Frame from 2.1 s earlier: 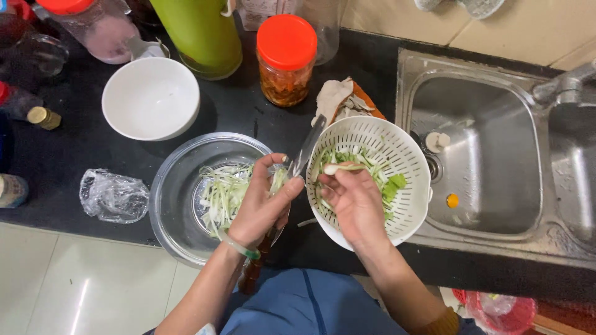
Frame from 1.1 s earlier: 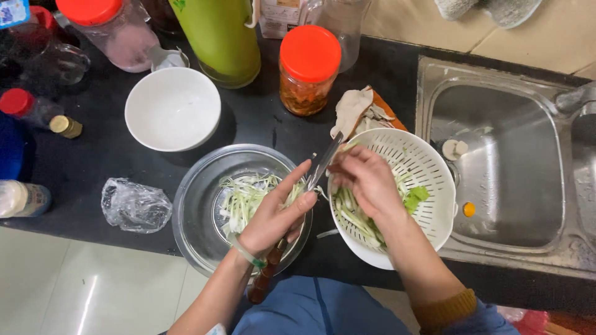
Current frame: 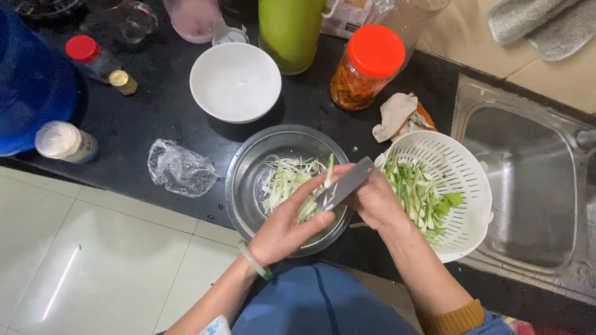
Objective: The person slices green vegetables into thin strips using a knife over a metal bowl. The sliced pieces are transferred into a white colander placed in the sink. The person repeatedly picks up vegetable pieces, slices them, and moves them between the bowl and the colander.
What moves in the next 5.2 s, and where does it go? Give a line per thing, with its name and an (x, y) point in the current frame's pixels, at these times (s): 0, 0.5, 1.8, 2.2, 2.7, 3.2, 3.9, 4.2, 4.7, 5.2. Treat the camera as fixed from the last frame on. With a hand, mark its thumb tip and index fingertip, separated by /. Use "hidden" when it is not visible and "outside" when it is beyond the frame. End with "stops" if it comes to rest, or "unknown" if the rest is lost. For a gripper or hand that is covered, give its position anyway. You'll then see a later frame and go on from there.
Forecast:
wooden-handled knife: (321, 203) (332, 195) (323, 194) (314, 191) (319, 201) (305, 188) (326, 198) (324, 201) (284, 213) (310, 203)
green onion stalk: (329, 173) (328, 182) (318, 174) (318, 171) (317, 168) (323, 185) (322, 176) hidden hidden hidden
handful of sliced green onion strips: (308, 205) (314, 199) (305, 200) (295, 201) (303, 206) (291, 194) (306, 205) (306, 205) (293, 182) (305, 194)
left hand: (335, 214)/(326, 174) (343, 207)/(322, 164) (334, 210)/(318, 182) (326, 209)/(309, 187) (330, 215)/(317, 177) (313, 197)/(302, 171) (332, 213)/(322, 179) (327, 212)/(319, 186) (302, 191)/(288, 164) (326, 202)/(312, 172)
right hand: (332, 178)/(332, 169) (331, 196)/(327, 187) (325, 187)/(322, 181) (315, 199)/(316, 189) (320, 176)/(318, 171) (325, 188)/(323, 183) (327, 183)/(328, 176) (321, 196)/(322, 184) (348, 189)/(341, 177) (399, 185)/(395, 184)

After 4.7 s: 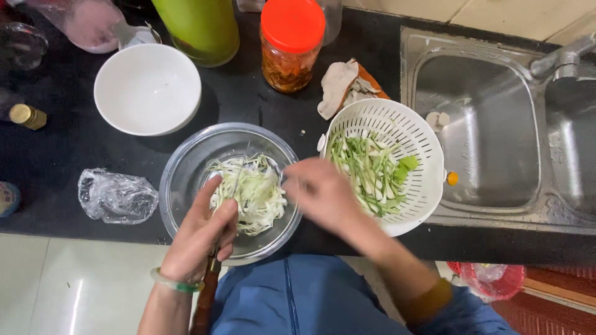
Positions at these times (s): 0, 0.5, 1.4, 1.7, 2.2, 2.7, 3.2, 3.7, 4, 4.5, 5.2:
wooden-handled knife: (222, 229) (244, 214) (282, 226) (276, 212) (260, 232) (283, 200) (279, 197) (285, 195) (289, 165) (300, 179) (266, 212)
green onion stalk: hidden (349, 165) (331, 184) (320, 176) (301, 198) (295, 170) (317, 173) (316, 176) (339, 187) (350, 168) (275, 165)
handful of sliced green onion strips: (225, 194) (236, 206) (298, 189) (287, 192) (268, 196) (265, 211) (263, 206) (265, 206) (277, 163) (298, 160) (252, 224)
left hand: (232, 203)/(221, 173) (256, 212)/(244, 178) (308, 197)/(323, 168) (289, 190)/(308, 157) (275, 201)/(291, 171) (286, 217)/(279, 174) (287, 214)/(279, 179) (296, 212)/(286, 176) (306, 168)/(293, 139) (319, 160)/(310, 138) (284, 227)/(264, 176)
right hand: (290, 186)/(281, 174) (346, 167)/(345, 166) (347, 206)/(338, 190) (466, 181)/(477, 173) (305, 205)/(298, 191) (308, 170)/(300, 164) (301, 181)/(299, 171) (310, 185)/(311, 186) (340, 193)/(329, 186) (353, 178)/(343, 162) (281, 176)/(275, 162)

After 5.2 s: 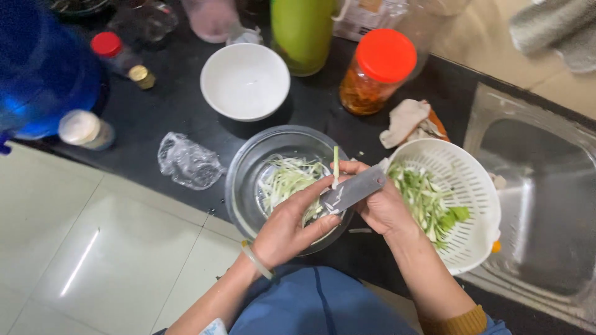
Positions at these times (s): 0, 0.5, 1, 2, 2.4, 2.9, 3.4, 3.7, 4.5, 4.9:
wooden-handled knife: (328, 203) (316, 195) (328, 198) (330, 200) (330, 196) (327, 196) (333, 204) (334, 205) (329, 205) (301, 187)
green onion stalk: (336, 167) (325, 171) (328, 174) (330, 177) (326, 186) (331, 191) (340, 175) (336, 179) (335, 175) (337, 202)
handful of sliced green onion strips: (312, 209) (300, 203) (308, 203) (312, 202) (312, 203) (313, 204) (317, 213) (318, 212) (312, 209) (292, 192)
left hand: (341, 220)/(334, 172) (327, 209)/(320, 174) (333, 216)/(324, 183) (335, 213)/(325, 185) (335, 214)/(320, 195) (333, 212)/(330, 176) (337, 226)/(331, 186) (339, 223)/(330, 179) (336, 221)/(328, 181) (313, 197)/(303, 178)
right hand: (340, 179)/(336, 166) (329, 186)/(326, 176) (333, 185)/(330, 172) (336, 191)/(334, 179) (339, 201)/(333, 193) (337, 205)/(331, 200) (338, 182)/(337, 175) (340, 189)/(337, 183) (335, 182)/(332, 176) (340, 207)/(332, 197)

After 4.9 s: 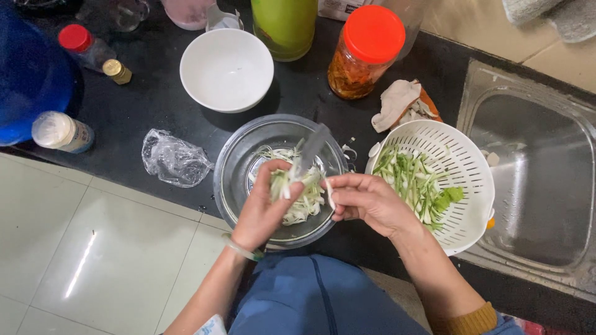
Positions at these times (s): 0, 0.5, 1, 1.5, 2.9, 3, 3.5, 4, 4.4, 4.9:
wooden-handled knife: (292, 179) (268, 212) (257, 218) (294, 217) (318, 198) (314, 198) (318, 216) (299, 211) (283, 209) (299, 220)
green onion stalk: hidden hidden hidden (404, 166) (333, 192) (328, 183) (331, 177) (314, 181) (301, 172) (323, 176)
handful of sliced green onion strips: (282, 184) (303, 186) hidden hidden hidden hidden hidden hidden hidden hidden
left hand: (304, 189)/(292, 168) (273, 160)/(293, 187) (283, 179)/(287, 180) (309, 193)/(317, 183) (336, 212)/(323, 192) (329, 208)/(316, 189) (330, 222)/(321, 175) (307, 202)/(316, 173) (293, 189)/(305, 167) (329, 182)/(323, 166)
right hand: (332, 196)/(324, 186) (325, 202)/(325, 175) (409, 168)/(406, 182) (408, 166)/(406, 164) (342, 202)/(329, 181) (339, 201)/(328, 183) (338, 175)/(334, 171) (327, 173)/(324, 173) (453, 170)/(455, 163) (400, 169)/(389, 167)

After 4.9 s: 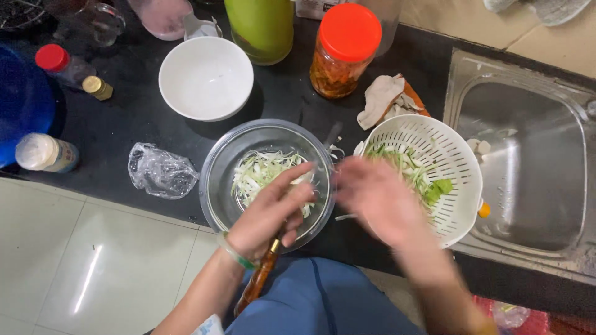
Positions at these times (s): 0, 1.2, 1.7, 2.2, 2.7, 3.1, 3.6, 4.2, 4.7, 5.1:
wooden-handled knife: (284, 223) (280, 229) (289, 209) (289, 215) (280, 196) (295, 210) (295, 200) (298, 207) (283, 198) (292, 208)
green onion stalk: (305, 177) (300, 190) (305, 175) (308, 173) (310, 191) (312, 174) (312, 177) (313, 180) hidden hidden
left hand: (309, 183)/(307, 166) (296, 200)/(297, 180) (303, 209)/(294, 177) (313, 217)/(301, 176) (298, 202)/(287, 181) (309, 215)/(301, 185) (304, 207)/(294, 179) (312, 215)/(301, 189) (293, 203)/(285, 190) (305, 212)/(296, 199)
right hand: (384, 164)/(373, 162) (303, 197)/(308, 181) (308, 181)/(309, 177) (313, 180)/(313, 174) (314, 197)/(310, 193) (317, 177)/(314, 173) (314, 180)/(310, 179) (312, 184)/(312, 181) (300, 193)/(299, 187) (299, 194)/(295, 193)

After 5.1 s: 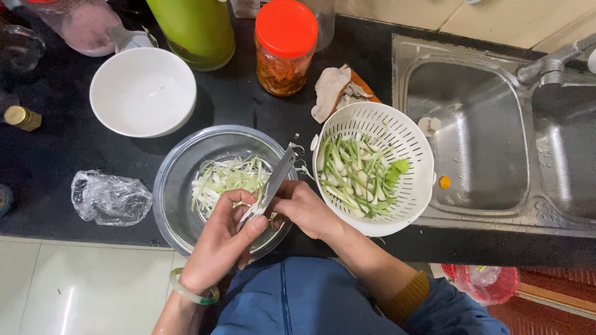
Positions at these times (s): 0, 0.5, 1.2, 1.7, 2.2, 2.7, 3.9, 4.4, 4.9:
wooden-handled knife: (250, 217) (226, 238) (275, 222) (282, 227) (277, 229) (283, 226) (251, 240) (243, 244) (250, 243)
green onion stalk: hidden hidden (355, 170) (299, 176) (295, 176) (296, 172) (269, 195) (273, 195) (275, 195)
left hand: (263, 219)/(254, 207) (236, 207)/(229, 179) (283, 227)/(276, 182) (297, 236)/(292, 189) (287, 239)/(285, 187) (300, 241)/(292, 189) (257, 224)/(273, 187) (252, 226)/(270, 190) (256, 227)/(274, 194)
right hand: (258, 201)/(255, 200) (338, 176)/(335, 179) (357, 164)/(355, 156) (301, 172)/(300, 160) (298, 176)/(297, 163) (299, 176)/(307, 170) (276, 210)/(272, 199) (282, 206)/(280, 195) (282, 198)/(280, 198)

